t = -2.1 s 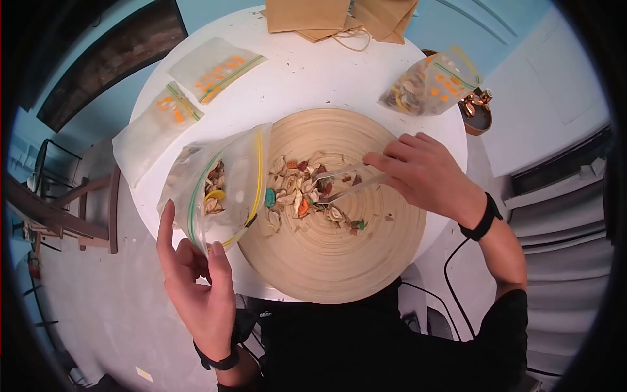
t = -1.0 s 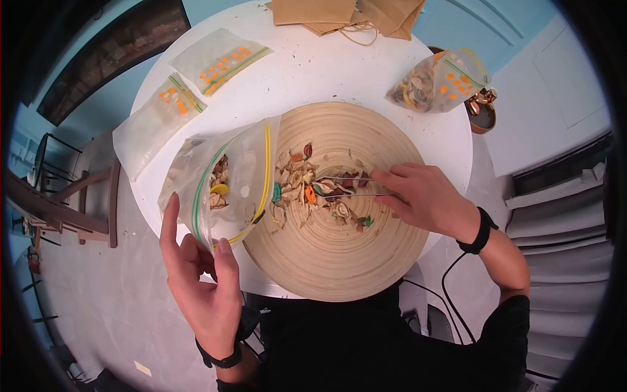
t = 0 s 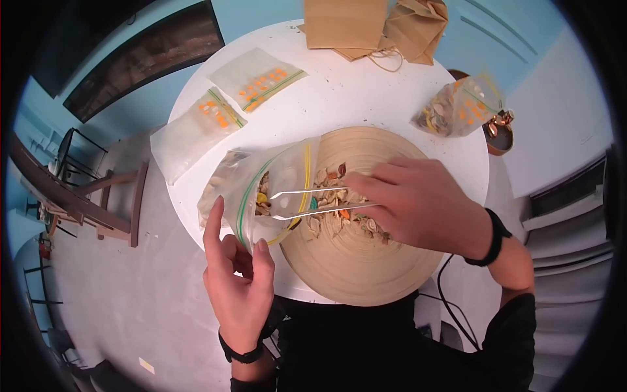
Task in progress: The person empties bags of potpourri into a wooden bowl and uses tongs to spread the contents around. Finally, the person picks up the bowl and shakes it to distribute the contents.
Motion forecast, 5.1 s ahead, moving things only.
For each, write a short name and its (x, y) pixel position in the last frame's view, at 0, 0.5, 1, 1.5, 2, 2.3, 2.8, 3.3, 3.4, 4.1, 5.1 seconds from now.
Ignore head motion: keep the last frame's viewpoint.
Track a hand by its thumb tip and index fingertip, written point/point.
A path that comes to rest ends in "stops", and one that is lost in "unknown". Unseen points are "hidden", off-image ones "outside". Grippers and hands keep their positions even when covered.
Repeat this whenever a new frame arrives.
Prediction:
metal tongs: (319, 200) (399, 216) (374, 172) (359, 215) (372, 212) (382, 183) (401, 219) (398, 206) (398, 207) (403, 215) (410, 193)
loose potpourri pieces: (338, 210) (347, 207) (345, 207) (345, 216) (350, 218) (352, 217) (356, 216) (358, 213) stops
left hand: (260, 247)/(217, 201) (247, 238)/(211, 197) (250, 243)/(214, 202) stops
right hand: (366, 211)/(356, 187) (418, 238)/(425, 234) (389, 189)/(393, 184) (381, 232)/(376, 208) (403, 226)/(397, 207) (414, 202)/(410, 179) (421, 232)/(413, 201) (417, 225)/(417, 196) (420, 226)/(419, 199) (424, 229)/(425, 214) (429, 215)/(429, 191)

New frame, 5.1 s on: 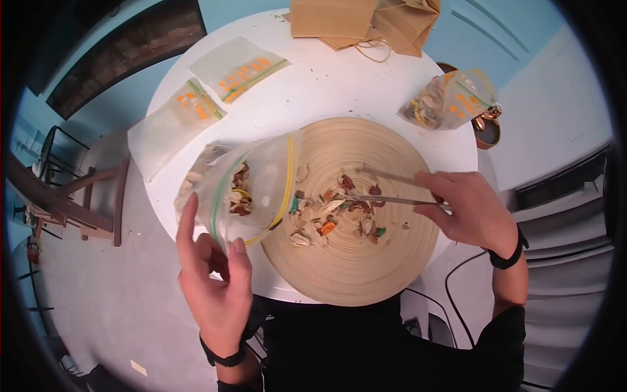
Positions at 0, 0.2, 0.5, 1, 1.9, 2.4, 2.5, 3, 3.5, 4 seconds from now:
metal tongs: (400, 189) (431, 204) (369, 205) (398, 223) (352, 217) (377, 201) (373, 190) (358, 211) (350, 217) (328, 176)
loose potpourri pieces: (341, 208) (341, 208) (341, 210) (340, 211) (334, 217) (342, 217) (341, 219) (334, 222) (337, 217) (340, 212)
right hand: (420, 212)/(420, 187) (451, 218)/(450, 200) (404, 218)/(401, 199) (426, 238)/(423, 218) (377, 239)/(377, 219) (404, 220)/(402, 198) (404, 212)/(402, 189) (385, 233)/(382, 202) (372, 240)/(369, 218) (359, 188)/(366, 180)

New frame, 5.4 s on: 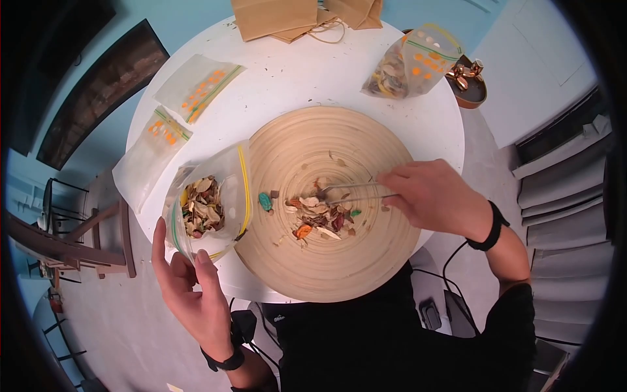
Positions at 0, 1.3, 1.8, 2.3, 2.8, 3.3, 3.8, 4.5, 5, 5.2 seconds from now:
metal tongs: (359, 191) (335, 222) (348, 196) (296, 199) (362, 202) (351, 194) (324, 198) (346, 187) (368, 186) (394, 186)
loose potpourri pieces: (319, 212) (315, 218) (312, 215) (299, 219) (314, 213) (315, 208) (312, 206) (325, 211) stops
right hand: (392, 201)/(386, 180) (369, 238)/(365, 214) (383, 215)/(380, 193) (342, 215)/(329, 181) (397, 216)/(385, 186) (391, 209)/(371, 181) (366, 209)/(347, 184) (382, 197)/(377, 183) (401, 200)/(393, 179) (421, 196)/(412, 176)

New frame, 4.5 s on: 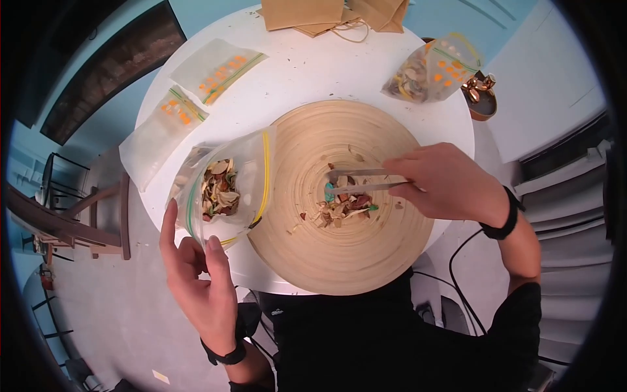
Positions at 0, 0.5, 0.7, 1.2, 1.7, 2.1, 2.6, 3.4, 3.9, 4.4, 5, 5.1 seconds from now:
metal tongs: (365, 180) (388, 182) (411, 185) (354, 222) (356, 184) (354, 183) (360, 196) (323, 174) (387, 198) (381, 189) (378, 191) (384, 189)
loose potpourri pieces: (343, 203) (341, 201) (341, 201) (335, 205) (331, 195) (330, 190) (335, 199) (331, 199) (331, 199) (338, 192) stops
right hand: (400, 193)/(396, 179) (418, 198)/(412, 177) (435, 196)/(429, 176) (394, 222)/(379, 191) (383, 203)/(376, 172) (381, 201)/(377, 176) (389, 211)/(386, 191) (373, 190)/(367, 168) (412, 214)/(403, 184) (404, 213)/(403, 188) (406, 211)/(406, 195) (410, 209)/(410, 193)

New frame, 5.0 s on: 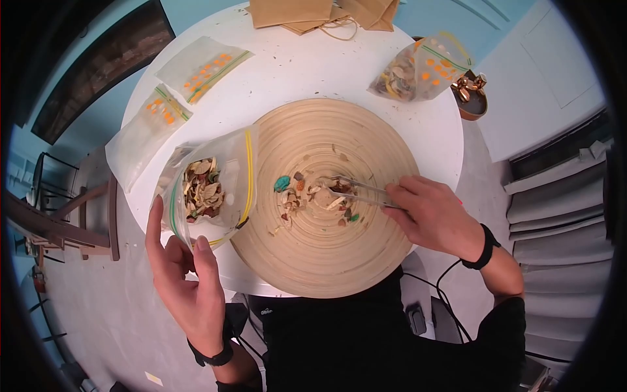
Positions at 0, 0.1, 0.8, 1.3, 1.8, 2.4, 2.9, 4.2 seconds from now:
metal tongs: (362, 192) (368, 189) (378, 183) (362, 176) (360, 174) (359, 178) (356, 178) (360, 166)
loose potpourri pieces: (321, 195) (321, 196) (315, 194) (302, 195) stops
right hand: (391, 212)/(392, 196) (396, 211)/(395, 193) (413, 197)/(408, 178) (393, 190)/(387, 169) (387, 196)/(383, 170) (405, 192)/(387, 161) (405, 177)/(382, 158) (408, 171)/(381, 147)

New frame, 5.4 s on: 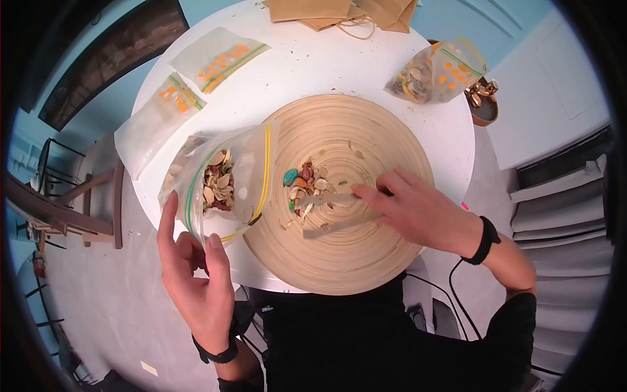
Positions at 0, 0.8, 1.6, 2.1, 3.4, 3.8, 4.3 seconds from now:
metal tongs: (338, 213) (337, 178) (346, 184) (360, 183) (369, 168) (386, 181) (361, 181)
loose potpourri pieces: (310, 188) (310, 178) (319, 183) (325, 187) (322, 186) (316, 189) (320, 188)
right hand: (383, 220)/(363, 192) (367, 200)/(359, 166) (378, 199)/(375, 182) (392, 200)/(388, 185) (407, 176)/(400, 160) (418, 191)/(410, 169) (391, 191)/(377, 165)

